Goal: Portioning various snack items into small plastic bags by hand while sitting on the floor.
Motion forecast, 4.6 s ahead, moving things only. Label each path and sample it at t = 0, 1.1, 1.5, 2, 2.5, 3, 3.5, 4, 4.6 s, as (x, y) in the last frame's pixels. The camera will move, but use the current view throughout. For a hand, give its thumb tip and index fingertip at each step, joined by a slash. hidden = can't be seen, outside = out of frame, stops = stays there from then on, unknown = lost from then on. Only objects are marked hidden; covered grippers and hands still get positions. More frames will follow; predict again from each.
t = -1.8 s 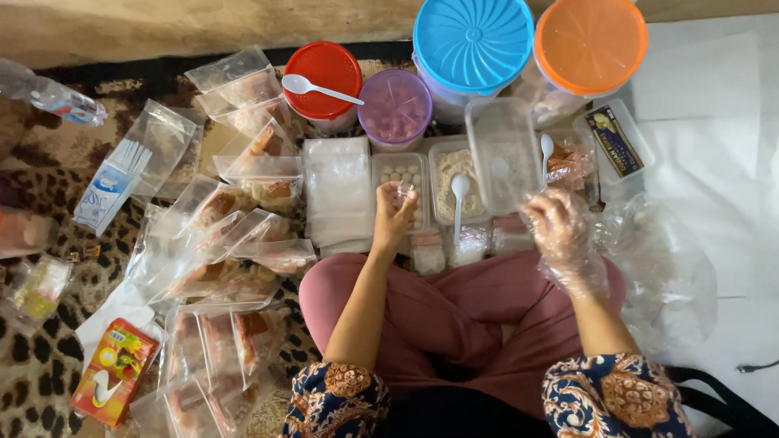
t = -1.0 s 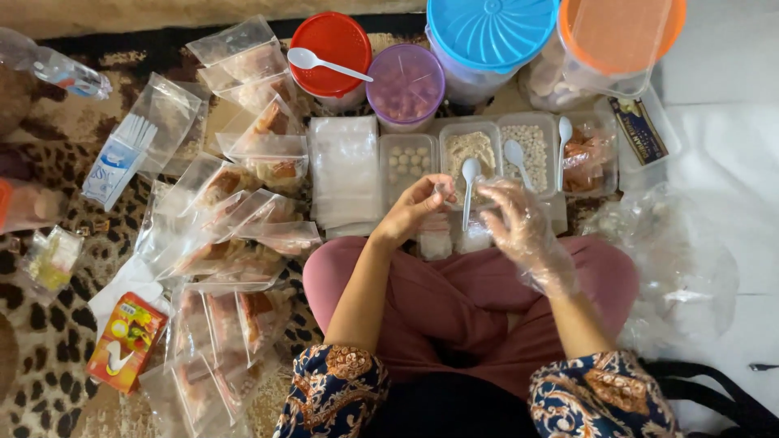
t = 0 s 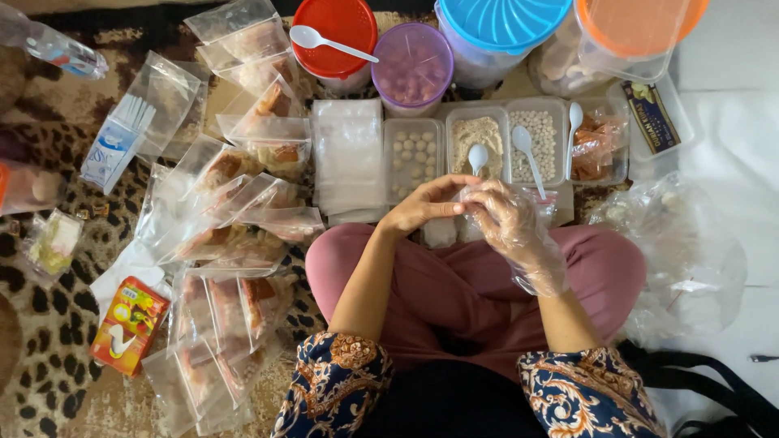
small clear zip bag: (469, 196) (461, 179) (437, 168) (431, 169) (434, 169) (440, 170) (439, 178) hidden hidden
white plastic spoon: (477, 164) (477, 164) (477, 164) (491, 164) (501, 168) (504, 175) (514, 175) stops
left hand: (468, 208)/(480, 180) (453, 179)/(464, 171) (423, 157)/(441, 158) (427, 162)/(433, 157) (422, 155)/(433, 155) (448, 171)/(443, 157) (445, 184)/(442, 166) (491, 225)/(458, 212) (465, 223)/(455, 213)
right hand: (463, 202)/(461, 198) (480, 194)/(465, 183) (488, 214)/(481, 201) (492, 186)/(487, 178) (518, 181)/(508, 173) (541, 175)/(525, 174) (560, 182)/(548, 175) (527, 183)/(523, 186) (534, 183)/(532, 173)

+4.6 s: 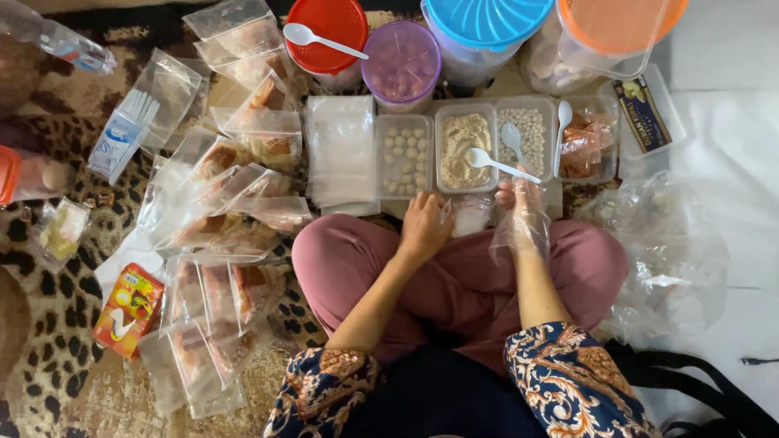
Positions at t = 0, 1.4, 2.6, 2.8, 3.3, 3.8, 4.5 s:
white plastic spoon: (497, 165) (507, 166) (486, 172) (480, 174) (495, 172) (482, 164) (453, 161)
left hand: (451, 217)/(441, 208) (441, 178)/(433, 151) (435, 163)/(422, 148) (441, 170)/(431, 147) (442, 177)/(436, 151) stops
right hand: (521, 179)/(520, 169) (550, 174)/(546, 170) (518, 175)/(511, 171) (508, 179)/(500, 175) (535, 177)/(531, 175) (531, 170)/(524, 166) (491, 170)/(483, 160)

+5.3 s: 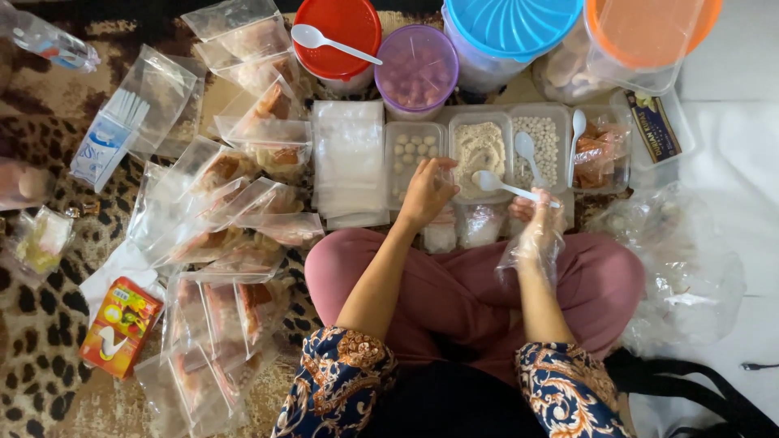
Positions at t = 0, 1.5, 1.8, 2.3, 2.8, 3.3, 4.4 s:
small clear zip bag: (446, 178) (449, 173) (448, 173) (451, 176) (444, 161) (437, 153) (451, 173)
white plastic spoon: (506, 187) (503, 181) (505, 181) (495, 180) (516, 172) (506, 180) (484, 180)
left hand: (457, 190)/(454, 165) (464, 187)/(449, 163) (463, 188)/(451, 163) (465, 192)/(455, 162) (464, 170)/(453, 150) (450, 159)/(441, 140) (468, 183)/(459, 154)
right hand: (545, 190)/(537, 190) (534, 189)/(525, 181) (541, 191)/(530, 183) (536, 186)/(526, 180) (559, 188)/(545, 178) (532, 185)/(522, 178) (506, 193)/(496, 187)

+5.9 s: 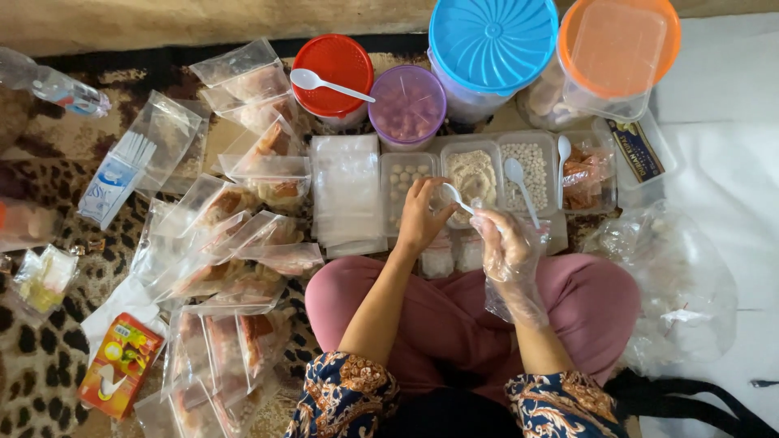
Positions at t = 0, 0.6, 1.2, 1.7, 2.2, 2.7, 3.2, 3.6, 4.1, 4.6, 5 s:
small clear zip bag: (441, 197) (440, 186) (434, 189) (440, 195) (440, 185) (450, 198) (460, 208) (463, 211) (476, 209) (475, 209) (469, 202)
white plastic spoon: (464, 206) (502, 206) (496, 209) (469, 201) (491, 204) (485, 200) stops
left hand: (455, 208)/(446, 181) (450, 192)/(446, 172) (450, 197)/(437, 178) (456, 204)/(446, 182) (453, 190)/(445, 177) (455, 202)/(446, 197) (451, 209)/(444, 207) (451, 211)/(446, 205) (471, 223)/(466, 209) (471, 227)/(466, 216) (465, 208)/(464, 202)
right hand: (484, 217)/(476, 210) (528, 211)/(521, 209) (529, 212)/(518, 210) (498, 210)/(490, 204) (518, 222)/(522, 206) (521, 230)/(537, 218) (462, 216)/(482, 187) (465, 223)/(480, 181) (492, 202)/(492, 203) (492, 199)/(494, 198) (477, 199)/(486, 190)

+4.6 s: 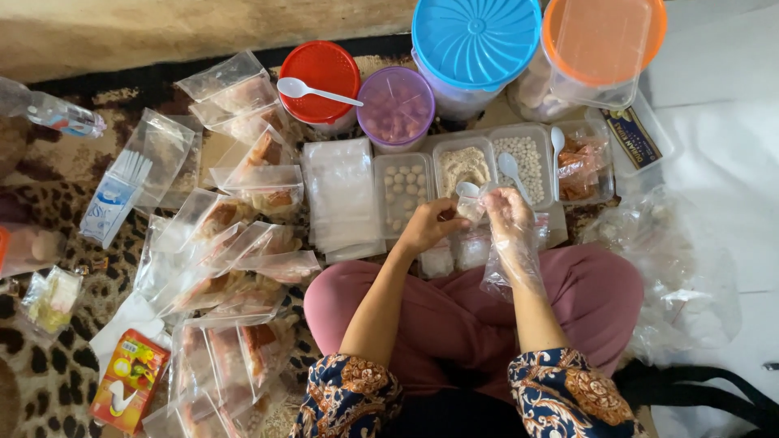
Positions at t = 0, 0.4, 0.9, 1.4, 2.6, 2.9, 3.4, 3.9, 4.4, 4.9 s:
small clear zip bag: (470, 208) (462, 201) (466, 198) (465, 196) (459, 226) (465, 258) (481, 321) (489, 334) (485, 335) (482, 336)
left hand: (468, 226)/(461, 215) (459, 207)/(458, 202) (460, 214)/(457, 200) (461, 212)/(456, 204) (462, 215)/(458, 213) (468, 243)/(465, 240) (481, 308)/(476, 300) (485, 324)/(481, 317) (473, 321)/(475, 315) (474, 325)/(472, 325)
right hand: (485, 197)/(487, 196) (469, 199)/(478, 189) (460, 214)/(470, 202) (460, 208)/(472, 199) (467, 216)/(470, 214) (469, 242)/(476, 240) (485, 306)/(494, 299) (487, 320)/(492, 317) stops

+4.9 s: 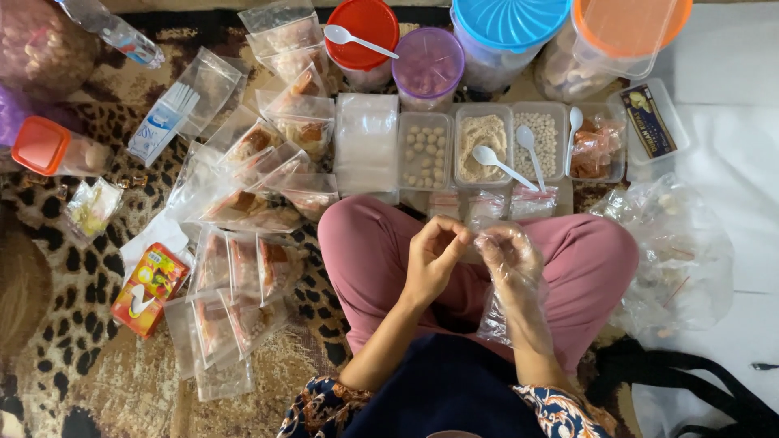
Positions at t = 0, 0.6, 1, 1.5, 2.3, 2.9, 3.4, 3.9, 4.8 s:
clear rectangular container lid: (626, 27) (626, 27) (626, 27) (626, 27) (631, 19) (487, 133) (487, 138) (481, 132) (481, 132)
small clear zip bag: (473, 247) (472, 251) (474, 250) (468, 229) (412, 125) (420, 128) (432, 133) (452, 135) (460, 118)
left hand: (468, 232)/(466, 234) (462, 232)/(462, 235) (469, 243)/(467, 243) (476, 252)/(456, 245) (419, 140)/(407, 152) (425, 144)/(421, 146) (430, 148)/(428, 144) (446, 150)/(445, 140) (422, 138)/(421, 145)
right hand: (477, 238)/(482, 238) (477, 241)/(487, 246) (485, 234)/(492, 238) (472, 226)/(481, 227) (646, 64)/(672, 52) (513, 157)/(517, 149) (516, 164)/(514, 141) (492, 144)/(494, 137) (469, 124)/(472, 110)

